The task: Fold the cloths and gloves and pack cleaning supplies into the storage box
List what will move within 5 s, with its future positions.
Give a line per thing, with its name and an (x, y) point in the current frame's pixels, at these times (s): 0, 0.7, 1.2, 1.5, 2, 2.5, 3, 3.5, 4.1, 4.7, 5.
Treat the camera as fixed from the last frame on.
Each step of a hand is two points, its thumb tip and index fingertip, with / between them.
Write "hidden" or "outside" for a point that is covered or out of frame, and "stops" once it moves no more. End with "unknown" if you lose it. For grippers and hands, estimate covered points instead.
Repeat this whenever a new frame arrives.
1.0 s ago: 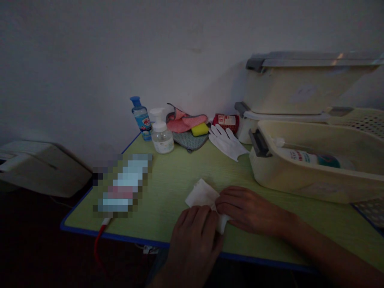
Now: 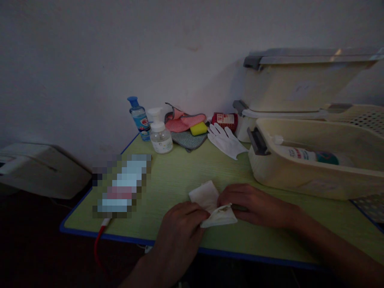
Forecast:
white folded cloth: (212, 206) (208, 197) (208, 196) (208, 196) (208, 195) (208, 195) (207, 195) (210, 198) (212, 198) stops
left hand: (198, 218)/(212, 221) (201, 195)/(203, 200) (199, 191)/(200, 197) (199, 189)/(200, 198) (198, 186)/(201, 195) (197, 186)/(199, 190) (197, 187)/(198, 190) (201, 189)/(206, 188) (193, 202)/(208, 192) (207, 214)/(210, 194) (207, 210)/(209, 193)
right hand: (227, 211)/(219, 212) (214, 193)/(222, 197) (213, 188)/(218, 193) (212, 186)/(217, 192) (211, 186)/(211, 184) (211, 185)/(211, 182) (212, 184)/(210, 181) (211, 182)/(207, 181) (210, 187)/(206, 185) (213, 208)/(205, 182) (211, 204)/(205, 181)

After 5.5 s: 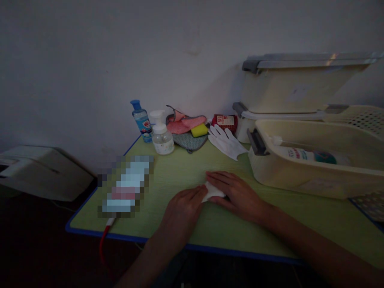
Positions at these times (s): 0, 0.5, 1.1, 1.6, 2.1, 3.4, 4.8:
white folded cloth: (213, 192) (210, 198) (211, 203) (207, 198) (205, 197) (212, 189) (305, 144)
left hand: (198, 199)/(209, 190) (200, 199)/(208, 193) (200, 197)/(203, 198) (198, 194)/(201, 193) (198, 190)/(196, 187) (209, 195)/(202, 174) (289, 152)/(290, 142)
right hand: (209, 198)/(204, 178) (211, 200)/(206, 194) (209, 195)/(214, 202) (208, 204)/(211, 197) (210, 205)/(211, 182) (220, 199)/(223, 185) (319, 142)/(308, 143)

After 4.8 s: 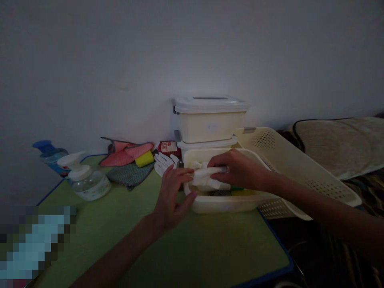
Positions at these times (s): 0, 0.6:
white folded cloth: (207, 178) (200, 183)
left hand: (193, 189)/(193, 180) (186, 204)/(191, 200)
right hand: (215, 175)/(209, 176) (207, 182)/(204, 184)

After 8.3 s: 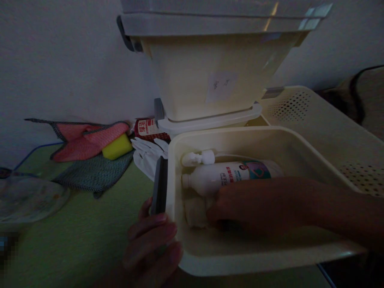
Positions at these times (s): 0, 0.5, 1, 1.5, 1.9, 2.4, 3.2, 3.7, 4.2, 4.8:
grey cleaning cloth: (95, 174) (95, 174) (95, 174) (95, 174) (95, 174) (95, 174) (95, 174) (91, 177) (86, 194) (31, 252)
white glove: (148, 157) (148, 157) (148, 157) (148, 157) (148, 157) (148, 157) (148, 157) (149, 163) (149, 164) (159, 165)
pink cloth with grey trim: (86, 141) (86, 141) (86, 141) (86, 141) (86, 141) (86, 141) (86, 141) (86, 141) (86, 141) (98, 157)
right hand: (233, 220)/(230, 236) (242, 213)/(239, 243) (235, 204)/(230, 218) (229, 174)/(232, 186) (242, 148)/(242, 159) unknown

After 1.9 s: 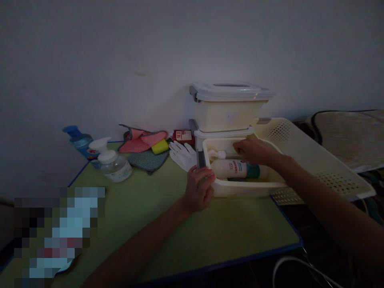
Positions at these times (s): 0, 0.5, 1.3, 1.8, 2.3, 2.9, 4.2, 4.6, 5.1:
grey cleaning cloth: (148, 161) (148, 161) (148, 161) (150, 161) (153, 167) (149, 179) (141, 176) stops
pink cloth with grey trim: (140, 141) (140, 141) (140, 141) (140, 141) (140, 141) (147, 152) (137, 148) (129, 147) (109, 149)
left hand: (207, 185)/(216, 178) (192, 189)/(208, 176) (156, 167)/(152, 157) (155, 169)/(156, 162) (153, 176)/(157, 173) (155, 164)/(158, 162) (158, 171)/(152, 150) (159, 170)/(149, 148) (161, 173)/(161, 152)
right hand: (242, 149)/(242, 156) (224, 162)/(217, 172) (175, 171)/(170, 165) (175, 172)/(174, 169) (174, 174)/(172, 171) (174, 175)/(173, 171) (175, 175)/(172, 171) (174, 175)/(172, 171) (174, 176)/(170, 166)

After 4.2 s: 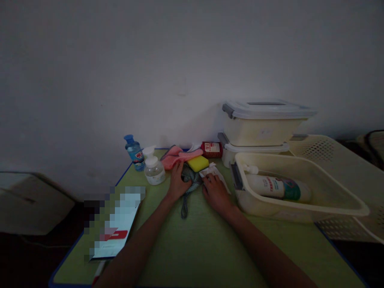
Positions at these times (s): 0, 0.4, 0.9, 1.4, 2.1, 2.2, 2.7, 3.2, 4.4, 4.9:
grey cleaning cloth: (190, 182) (197, 183) (197, 183) (197, 183) (197, 183) (197, 183) (197, 183) (201, 189) (193, 179) (194, 178)
white glove: (213, 174) (213, 174) (213, 174) (213, 174) (211, 171) (211, 171) (218, 168) (218, 169) (220, 172) (220, 172)
yellow and green sponge: (199, 163) (199, 163) (199, 163) (201, 165) (184, 150) (179, 147) (191, 160) (194, 163) (195, 160) (195, 160)
clear spray bottle with white trigger: (154, 168) (154, 168) (154, 168) (154, 168) (154, 168) (154, 168) (154, 168) (154, 168) (161, 165) (180, 168)
left hand: (188, 179)/(184, 159) (189, 179)/(182, 157) (191, 181)/(193, 162) (194, 177)/(198, 161) (182, 156)/(177, 154) (177, 153)/(172, 152) (181, 172)/(181, 163) (201, 178)/(201, 181) (162, 155)/(160, 157) (182, 161)/(181, 161)
right hand: (204, 186)/(202, 181) (204, 186)/(201, 182) (204, 186)/(200, 176) (205, 186)/(201, 182) (204, 187)/(201, 182) (205, 187)/(201, 183) (207, 183)/(208, 174) (210, 183)/(205, 175) (205, 185)/(199, 185) (199, 190)/(191, 186)

